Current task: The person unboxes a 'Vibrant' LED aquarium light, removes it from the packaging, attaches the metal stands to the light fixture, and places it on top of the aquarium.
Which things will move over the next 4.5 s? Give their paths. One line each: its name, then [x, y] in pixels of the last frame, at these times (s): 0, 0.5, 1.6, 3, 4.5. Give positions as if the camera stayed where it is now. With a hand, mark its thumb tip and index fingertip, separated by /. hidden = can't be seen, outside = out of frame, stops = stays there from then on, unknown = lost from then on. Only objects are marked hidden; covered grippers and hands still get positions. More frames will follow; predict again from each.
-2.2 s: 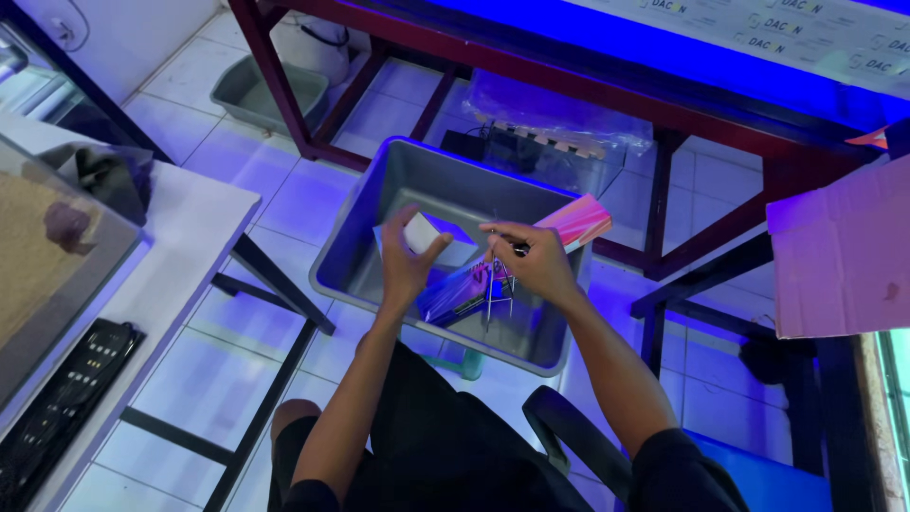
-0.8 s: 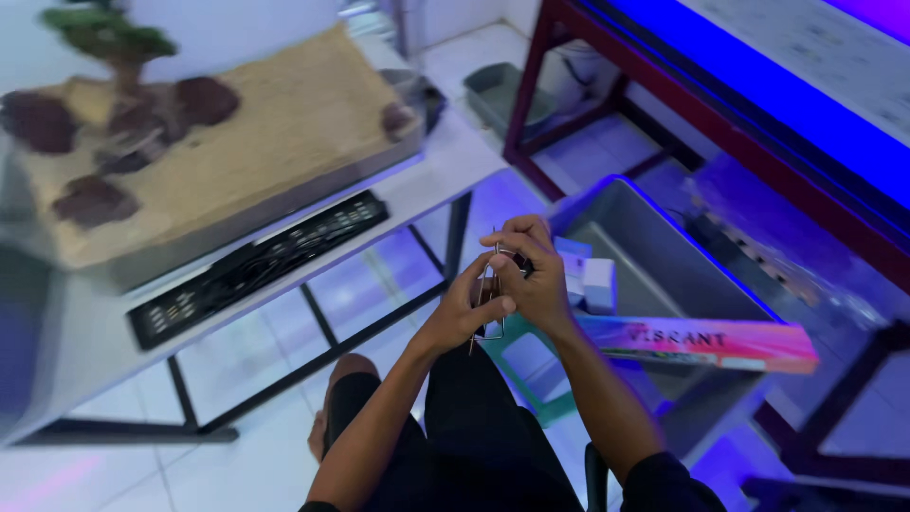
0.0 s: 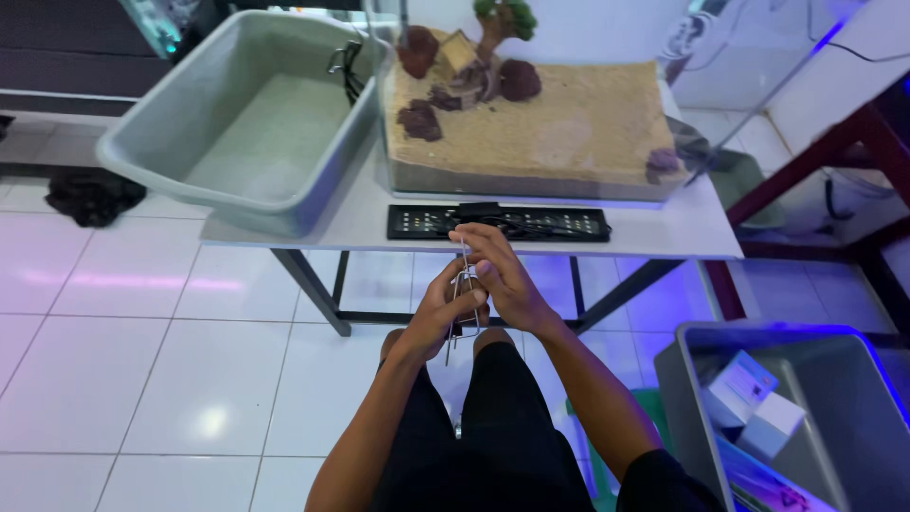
black LED aquarium light: [498, 223] [498, 223] [503, 229] [458, 345] [517, 304]
metal wire stand with black clip: [464, 296] [410, 298] [416, 281] [431, 293] [368, 281]
metal wire stand with black clip: [464, 296] [414, 311] [422, 294] hidden [367, 322]
left hand: [485, 291]/[487, 257] [413, 278]/[419, 273] [379, 255]/[418, 251] [408, 282]/[447, 285] [360, 301]/[366, 265]
right hand: [478, 264]/[450, 235] [425, 276]/[416, 261] [479, 257]/[477, 203] [481, 370]/[440, 313] [523, 336]/[495, 270]

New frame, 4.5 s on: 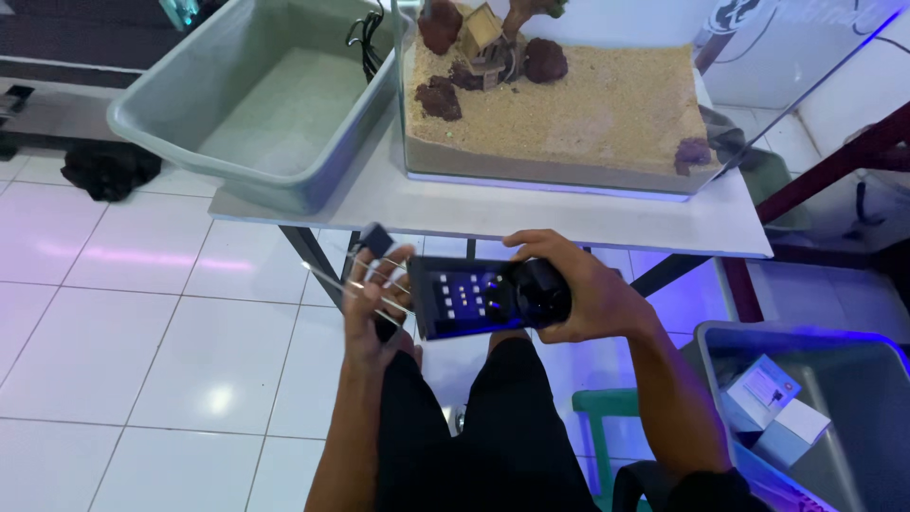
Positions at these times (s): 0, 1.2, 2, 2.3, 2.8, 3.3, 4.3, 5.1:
black LED aquarium light: [529, 294] [566, 307] [583, 322] [582, 328] [578, 321] [571, 314] [494, 329] [498, 342]
metal wire stand with black clip: [375, 263] [353, 283] [390, 305] [427, 310] [446, 296] [443, 293] [338, 280] [322, 257]
metal wire stand with black clip: [373, 306] [370, 311] [398, 323] [418, 327] [413, 307] [407, 302] hidden hidden
left hand: [366, 284]/[374, 246] [380, 330]/[349, 255] [418, 347]/[384, 274] [449, 354]/[426, 278] [468, 335]/[425, 258] [403, 293]/[424, 229] [505, 350]/[486, 272] [458, 321]/[466, 295]
right hand: [535, 328]/[509, 256] [582, 340]/[562, 278] [596, 354]/[583, 288] [590, 361]/[577, 296] [585, 350]/[573, 292] [580, 342]/[568, 284] [500, 364]/[492, 283] [537, 311]/[522, 299]

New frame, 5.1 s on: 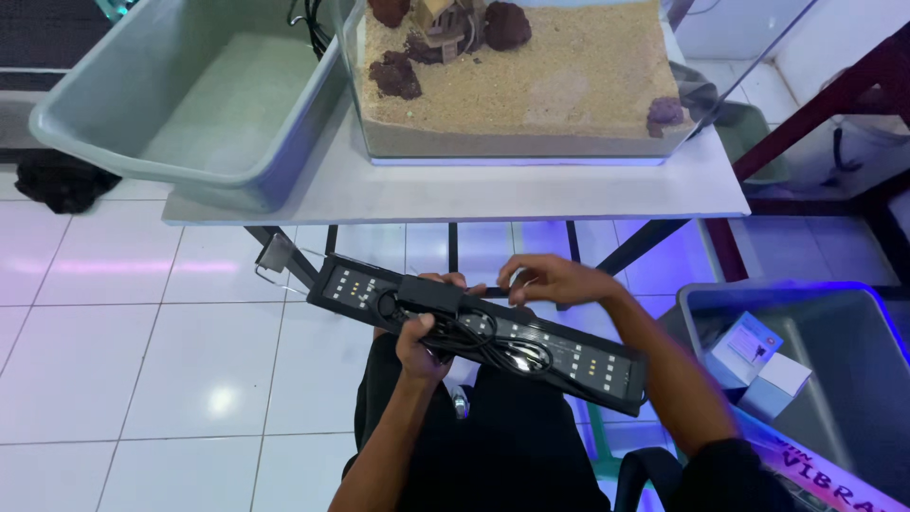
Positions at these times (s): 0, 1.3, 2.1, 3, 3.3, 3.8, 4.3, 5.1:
black LED aquarium light: [472, 331] [385, 301] [347, 293] [337, 291] [341, 290] [344, 294] [344, 300] [340, 304]
metal wire stand with black clip: [280, 260] [171, 249] [116, 285] [124, 291] [134, 289] [137, 290] [137, 290] [125, 287]
metal wire stand with black clip: hidden [523, 248] [593, 252] [627, 281] [631, 281] [631, 290] [637, 306] [633, 311]
left hand: [430, 313]/[438, 285] [329, 295]/[343, 257] [285, 294]/[293, 258] [264, 289]/[278, 256] [271, 289]/[283, 256] [272, 295]/[286, 260] [270, 303]/[285, 266] [270, 304]/[285, 267]
right hand: [514, 293]/[498, 282] [534, 253]/[523, 238] [594, 250]/[620, 239] [641, 264]/[625, 299] [640, 267]/[629, 297] [632, 275]/[624, 308] [628, 299]/[627, 328] [623, 305]/[621, 333]

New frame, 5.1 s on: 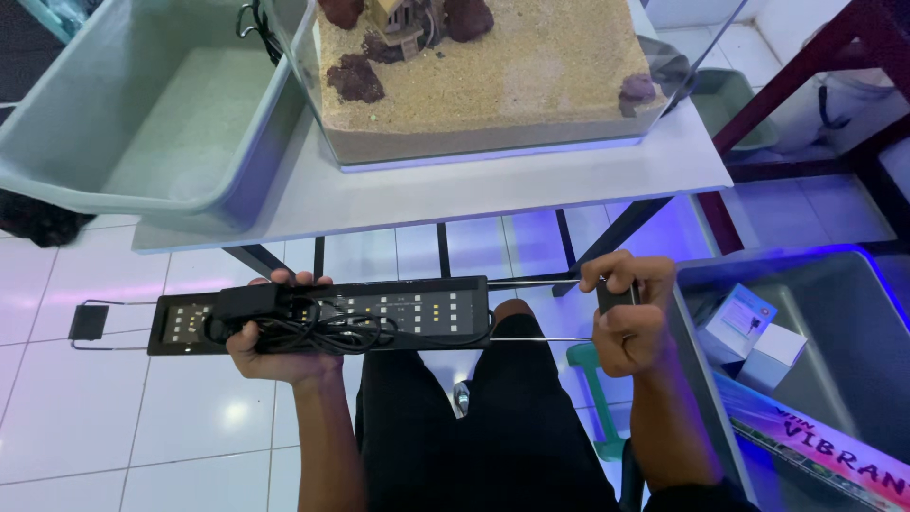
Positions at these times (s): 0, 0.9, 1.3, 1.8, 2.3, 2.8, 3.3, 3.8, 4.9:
black LED aquarium light: [321, 317] [335, 320] [337, 326] [348, 322] [340, 309] [345, 303] [358, 294] [363, 290] [363, 285]
metal wire stand with black clip: [94, 324] [78, 359] [70, 383] [92, 379] [84, 361] [75, 369] [101, 361] [111, 353] [117, 333]
metal wire stand with black clip: [614, 299] [631, 273] [612, 267] [581, 266] [575, 255] [583, 232] [582, 215] stops
left hand: [249, 325]/[260, 285] [265, 339]/[266, 290] [277, 344]/[275, 296] [296, 342]/[291, 294] [281, 326]/[278, 281] [300, 315]/[290, 277] [326, 301]/[314, 257] [331, 299]/[322, 255] [338, 287]/[326, 247]
right hand: [604, 293]/[604, 323] [620, 281]/[627, 222] [572, 257]/[559, 242] [535, 259]/[527, 262] [542, 261]/[574, 212] [550, 229]/[572, 199] [587, 204]/[582, 185] [617, 207]/[585, 188] [597, 201]/[576, 202]

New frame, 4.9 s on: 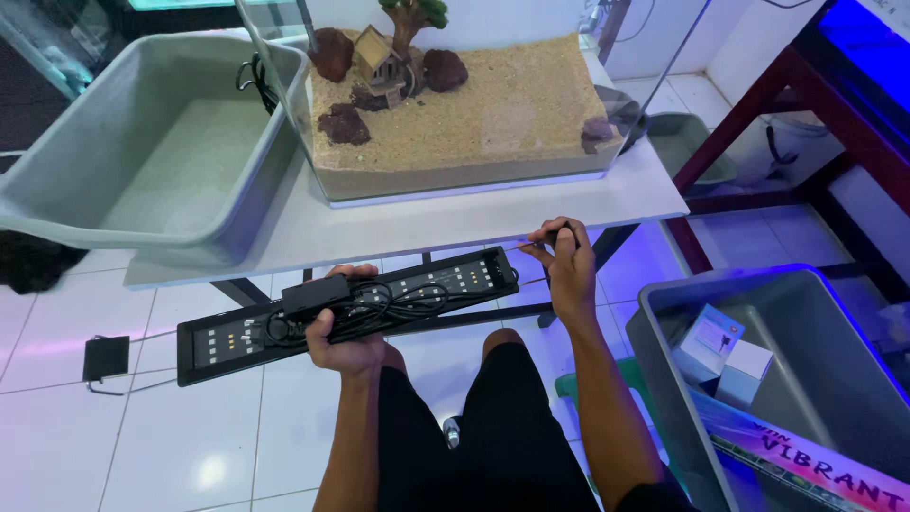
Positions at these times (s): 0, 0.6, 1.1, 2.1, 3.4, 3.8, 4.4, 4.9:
black LED aquarium light: [351, 313] [352, 315] [354, 317] [485, 265] [530, 260] [535, 257] [525, 252] [528, 251]
metal wire stand with black clip: [111, 361] [112, 365] [120, 366] [292, 259] [329, 252] [338, 248] [337, 255] [348, 251]
metal wire stand with black clip: [553, 246] [546, 251] [543, 250] [681, 245] [721, 231] [725, 224] [709, 196] [716, 204]
left hand: [327, 315]/[317, 277] [322, 317]/[316, 283] [331, 318]/[326, 283] [476, 279]/[434, 229] [299, 229]/[315, 219] [332, 231]/[340, 220] [353, 236]/[351, 225] [344, 273]/[285, 239]
right hand: [567, 229]/[548, 231] [561, 232]/[542, 235] [560, 233]/[539, 234] [533, 250]/[537, 242] [567, 242]/[574, 235] [566, 240]/[574, 232] [545, 230]/[557, 223] [545, 228]/[561, 224]

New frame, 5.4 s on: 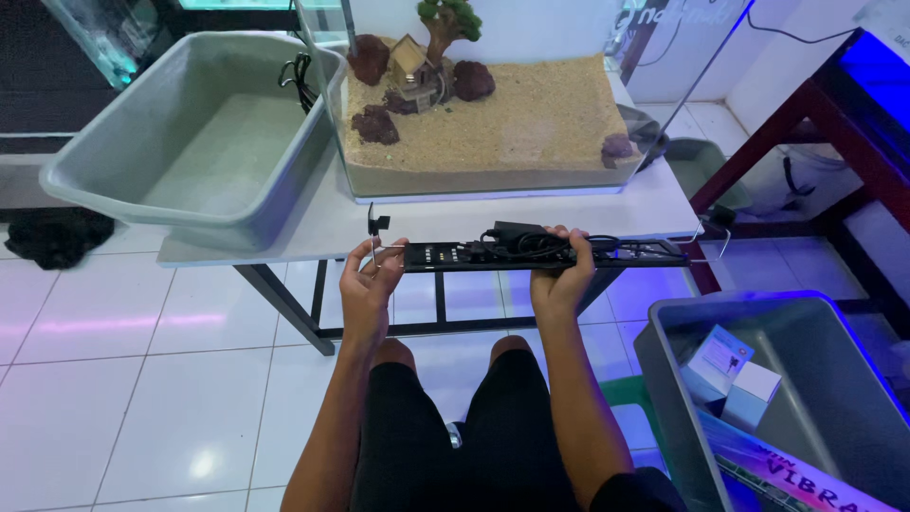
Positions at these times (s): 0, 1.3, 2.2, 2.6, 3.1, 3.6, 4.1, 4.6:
black LED aquarium light: [543, 253] [522, 255] [477, 268] [482, 256] [481, 213] [483, 191] [463, 184] [456, 198]
metal wire stand with black clip: [377, 235] [333, 248] [209, 247] [207, 255] [238, 206] [214, 200] [194, 197] [142, 145]
metal wire stand with black clip: [718, 228] [705, 222] [728, 227] [705, 182] [686, 157] [738, 126] [727, 130] [763, 171]
left hand: [396, 260]/[377, 237] [403, 274]/[341, 243] [327, 312]/[304, 221] [338, 304]/[314, 279] [340, 233]/[323, 208] [301, 210]/[283, 172] [276, 195]/[264, 160] [346, 201]/[317, 140]
right hand: [573, 230]/[581, 237] [552, 228]/[558, 235] [624, 282]/[625, 224] [619, 249]/[613, 205] [602, 210]/[605, 192] [639, 195]/[645, 164] [633, 187]/[631, 158] [627, 222]/[642, 190]

